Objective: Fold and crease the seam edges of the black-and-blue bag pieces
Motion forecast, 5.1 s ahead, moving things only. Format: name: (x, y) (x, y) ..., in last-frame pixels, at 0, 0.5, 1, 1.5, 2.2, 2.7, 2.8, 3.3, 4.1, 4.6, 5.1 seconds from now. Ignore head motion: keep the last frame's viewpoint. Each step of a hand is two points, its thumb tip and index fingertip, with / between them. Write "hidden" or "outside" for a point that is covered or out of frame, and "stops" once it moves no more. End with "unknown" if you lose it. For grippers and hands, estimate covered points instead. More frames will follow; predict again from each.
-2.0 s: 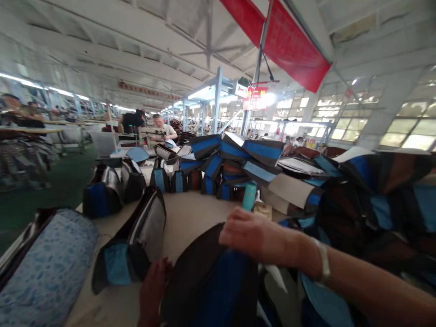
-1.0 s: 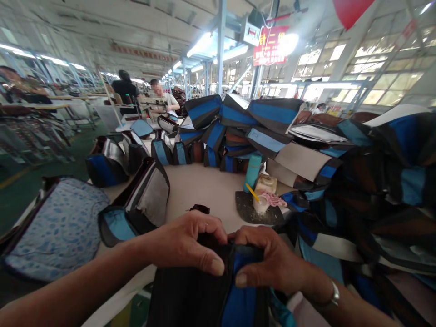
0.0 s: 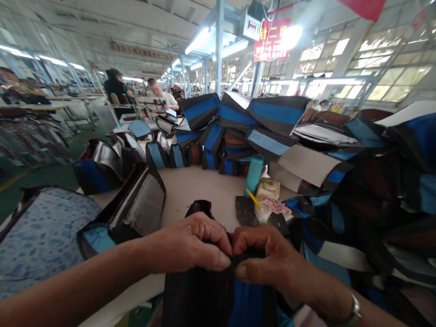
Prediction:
black bag piece with blue and brown end stripes: (218, 282) (215, 271) (217, 268) (216, 262) (215, 268) (223, 267) (223, 265) (191, 268) (186, 285) (188, 282) (194, 280)
left hand: (232, 274)/(225, 272) (232, 265)/(226, 265) (233, 252)/(226, 255) (223, 241)/(212, 244) (229, 260)/(210, 264) (216, 255)/(212, 262) (216, 245)/(208, 252) (172, 257)/(166, 263) (181, 281)/(174, 285) (187, 269)/(180, 279) (190, 266)/(179, 279)
right hand: (236, 277)/(237, 269) (239, 267)/(236, 261) (235, 254)/(236, 252) (233, 243)/(236, 243) (250, 234)/(240, 243) (237, 260)/(246, 264) (234, 247)/(243, 253) (207, 253)/(206, 256) (196, 258)/(195, 264) (191, 269)/(199, 255) (205, 264)/(200, 260)

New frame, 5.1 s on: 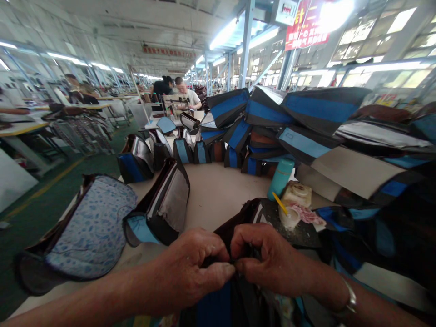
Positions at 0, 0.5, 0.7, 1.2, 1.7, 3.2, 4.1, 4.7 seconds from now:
black bag piece with blue and brown end stripes: (233, 286) (227, 288) (226, 296) (234, 308) (233, 312) (183, 309) (252, 325) (260, 295)
left hand: (229, 271)/(218, 282) (230, 265)/(207, 286) (230, 281)/(210, 294) (231, 291)/(222, 302) (215, 291)/(208, 293) (228, 240)/(229, 234) (271, 304)/(272, 270) outside/(281, 309)
right hand: (242, 270)/(237, 265) (244, 277)/(233, 284) (244, 297)/(232, 296) (234, 290)/(244, 301) (225, 292)/(248, 294) outside/(215, 319) (279, 289)/(280, 291) (273, 244)/(285, 253)

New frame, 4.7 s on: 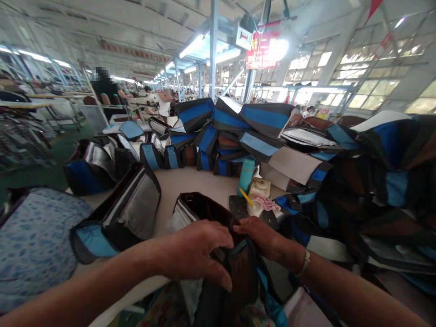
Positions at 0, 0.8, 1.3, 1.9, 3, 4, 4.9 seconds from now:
black bag piece with blue and brown end stripes: (218, 268) (216, 252) (218, 255) (218, 256) (216, 247) (184, 260) (193, 258)
left hand: (239, 299)/(231, 270) (234, 251)/(227, 248) (227, 246)/(222, 245) (237, 239)/(215, 246) (210, 233)/(206, 242) (181, 267)/(184, 271) (183, 268)/(186, 274)
right hand: (232, 227)/(243, 234) (237, 252)/(239, 241) (233, 244)/(237, 244) (242, 256)/(236, 258) (226, 228)/(230, 238) (195, 274)/(198, 259) (199, 271)/(205, 254)

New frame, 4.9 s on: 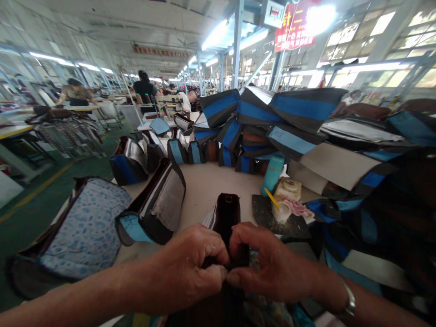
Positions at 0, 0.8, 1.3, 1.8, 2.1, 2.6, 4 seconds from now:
black bag piece with blue and brown end stripes: (225, 268) (226, 268) (221, 278) (222, 278) (224, 276) (227, 274) (233, 253)
left hand: (215, 277)/(217, 284) (219, 277)/(205, 288) (216, 263)/(217, 286) (221, 266)/(211, 290) (234, 280)/(204, 284) (216, 287)/(211, 295) (215, 282)/(215, 288)
right hand: (232, 285)/(237, 265) (247, 283)/(232, 275) (236, 274)/(234, 279) (247, 286)/(237, 284) (248, 291)/(236, 280) (233, 281)/(237, 291) (239, 312)/(253, 303)

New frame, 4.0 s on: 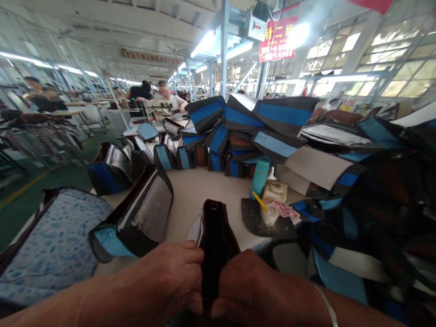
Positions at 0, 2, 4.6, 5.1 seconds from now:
black bag piece with blue and brown end stripes: (215, 263) outside hidden hidden
black bag piece with blue stripe: (284, 113) (284, 113) hidden (278, 212)
left hand: (195, 297)/(193, 303) (238, 177)/(231, 174) unknown

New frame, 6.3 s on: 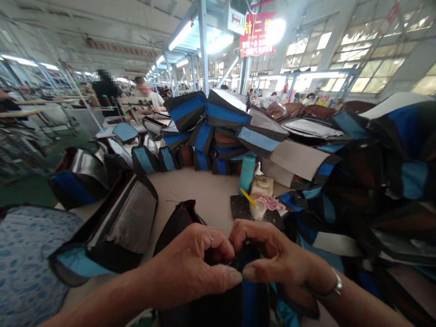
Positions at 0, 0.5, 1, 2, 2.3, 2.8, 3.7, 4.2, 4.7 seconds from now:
black bag piece with blue stripe: (215, 282) (214, 283) (216, 283) (219, 281) (219, 282) (223, 283) (239, 299) (211, 290) (162, 305)
left hand: (238, 279)/(228, 277) (227, 275)/(225, 279) (233, 273)/(221, 276) (213, 247)/(213, 261) (218, 256)/(219, 263) (220, 255)/(220, 270) (228, 288)/(225, 301) (182, 246)/(182, 256) (149, 290)/(166, 276)
right hand: (248, 283)/(238, 258) (240, 281)/(239, 265) (235, 274)/(237, 266) (236, 260)/(235, 258) (231, 258)/(233, 256) (247, 268)/(237, 271) (255, 267)/(253, 271) (207, 251)/(210, 251) (179, 275)/(183, 267)

